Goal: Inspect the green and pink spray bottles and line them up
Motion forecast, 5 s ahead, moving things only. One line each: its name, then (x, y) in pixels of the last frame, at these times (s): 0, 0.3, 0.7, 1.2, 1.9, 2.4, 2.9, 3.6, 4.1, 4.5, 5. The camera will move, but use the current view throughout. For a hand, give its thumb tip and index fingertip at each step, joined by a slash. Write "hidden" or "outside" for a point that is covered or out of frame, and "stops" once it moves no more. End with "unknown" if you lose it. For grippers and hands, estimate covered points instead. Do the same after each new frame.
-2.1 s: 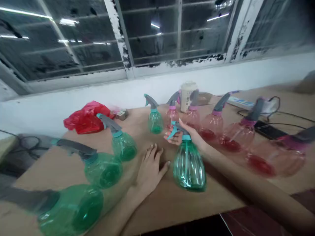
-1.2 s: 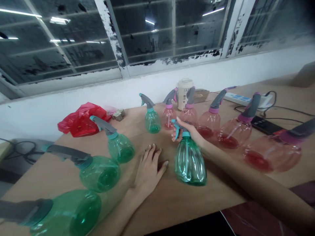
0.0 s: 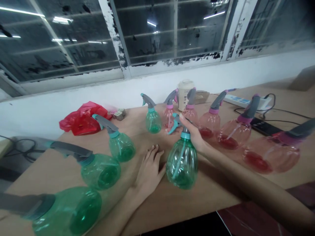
green spray bottle: (183, 157) (169, 134) (149, 128) (138, 129) stops
green spray bottle: (153, 117) (153, 117) (153, 117) (153, 117) (153, 117) (153, 117) (153, 117) (153, 125) (163, 147) (167, 155) (179, 166)
left hand: (165, 164)/(163, 152) (168, 165)/(164, 157) (168, 167)/(165, 156) (169, 168)/(165, 157) (168, 168)/(165, 156) (168, 168)/(165, 157) (168, 168)/(165, 157) (168, 168)/(165, 157) (168, 164)/(155, 150) (177, 173)/(163, 144) (184, 190)/(176, 156)
right hand: (179, 115)/(173, 126) (157, 105)/(151, 107) (131, 113)/(131, 108) (121, 115)/(122, 110) (136, 132)/(139, 113) (156, 122)/(157, 120) (151, 114)/(155, 110) (148, 122)/(159, 118) (163, 147)/(170, 140) (166, 156)/(166, 139) (164, 142)/(159, 132)

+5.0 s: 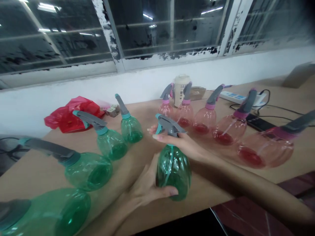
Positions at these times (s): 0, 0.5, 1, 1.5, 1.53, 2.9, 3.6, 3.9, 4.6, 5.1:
green spray bottle: (173, 165) (191, 161) (191, 163) (194, 158) (194, 158) (201, 148) (197, 149) (195, 150) (194, 153) (197, 155)
left hand: (178, 190)/(171, 154) (154, 151)/(157, 151) (153, 153)/(150, 145) (159, 156)/(155, 147) (159, 156)/(156, 148) (174, 154)/(172, 144) stops
right hand: (156, 139)/(152, 129) (170, 129)/(161, 133) (168, 135)/(159, 139) (172, 127)/(161, 136) (172, 126)/(162, 135) (179, 127)/(176, 136) (180, 124)/(167, 130) (180, 123)/(167, 132) (182, 122)/(168, 127) (180, 126)/(173, 137)

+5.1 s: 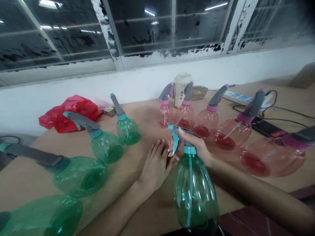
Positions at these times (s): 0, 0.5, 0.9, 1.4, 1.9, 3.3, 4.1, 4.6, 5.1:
green spray bottle: (194, 183) (189, 177) (189, 177) (190, 178) (192, 179) (148, 119) (144, 120) (142, 118) (143, 116)
right hand: (179, 130)/(170, 142) (182, 124)/(168, 132) (183, 125)/(170, 133) (182, 126)/(169, 134) (182, 127)/(173, 136) (137, 98)/(139, 93) (135, 109)/(138, 101) (138, 117)/(141, 109) (163, 110)/(165, 110)

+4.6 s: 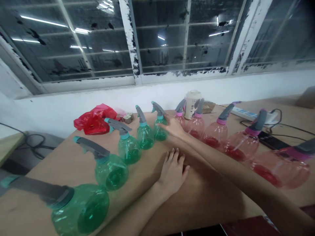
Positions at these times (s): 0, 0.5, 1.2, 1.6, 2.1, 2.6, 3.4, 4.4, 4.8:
pink spray bottle: (179, 118) (178, 121) (180, 132) (178, 150) (176, 166) (178, 180) (178, 190) (179, 189) (182, 192)
left hand: (188, 167)/(184, 157) (187, 166)/(184, 156) (178, 150)/(175, 149) (189, 152)/(180, 136) (178, 140)/(178, 135) (172, 143)/(177, 144) (172, 144)/(182, 150) (170, 144)/(182, 148) (175, 145)/(179, 155)
right hand: (157, 124)/(159, 117) (179, 119)/(180, 119) (178, 129)/(181, 125) (176, 167)/(177, 148) (184, 165)/(176, 155) (185, 150)/(179, 148) (187, 149)/(181, 143) stops

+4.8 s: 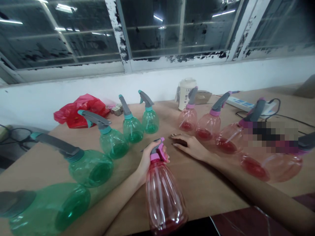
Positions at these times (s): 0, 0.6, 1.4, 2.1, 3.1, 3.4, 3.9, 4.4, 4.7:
pink spray bottle: (164, 190) (163, 188) (165, 190) (167, 187) (163, 187) (163, 187) (162, 182) (161, 177) (158, 172)
left hand: (161, 140)/(164, 151) (158, 139)/(170, 145) (160, 139)/(173, 147) (160, 140)/(164, 149) (158, 138)/(171, 146) (158, 138)/(170, 146) (156, 137)/(167, 143) (149, 131)/(160, 136) (144, 136)/(150, 134)
right hand: (176, 145)/(170, 139) (176, 145)/(170, 141) (176, 146)/(170, 141) (176, 146)/(170, 140) (176, 147)/(170, 139) (176, 147)/(170, 139) (176, 148)/(170, 139) (180, 146)/(175, 145) (155, 202)/(162, 152)

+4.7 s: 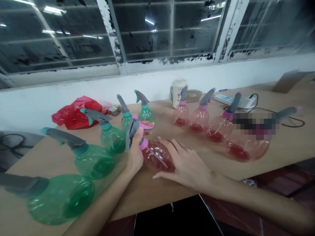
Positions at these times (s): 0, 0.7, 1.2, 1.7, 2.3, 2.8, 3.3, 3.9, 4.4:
pink spray bottle: (155, 153) (163, 117) (162, 111) stops
pink spray bottle: (181, 111) (181, 111) (181, 111) (181, 111) (179, 111) (170, 133) (162, 153) (151, 154) (155, 166)
left hand: (142, 128)/(147, 126) (164, 144)/(160, 135) (166, 146)/(163, 138) (166, 148)/(164, 140) (168, 149)/(166, 141) (162, 139)/(156, 130) (165, 133)/(166, 128) (147, 125)/(152, 122) (151, 128)/(160, 129)
right hand: (154, 181)/(158, 141) (160, 129)/(169, 117) (158, 122)/(168, 108) (177, 114)/(184, 106) (177, 108)/(179, 108) (167, 134)/(176, 128) (155, 173)/(162, 144) (163, 137)/(163, 139) (167, 137)/(166, 138)

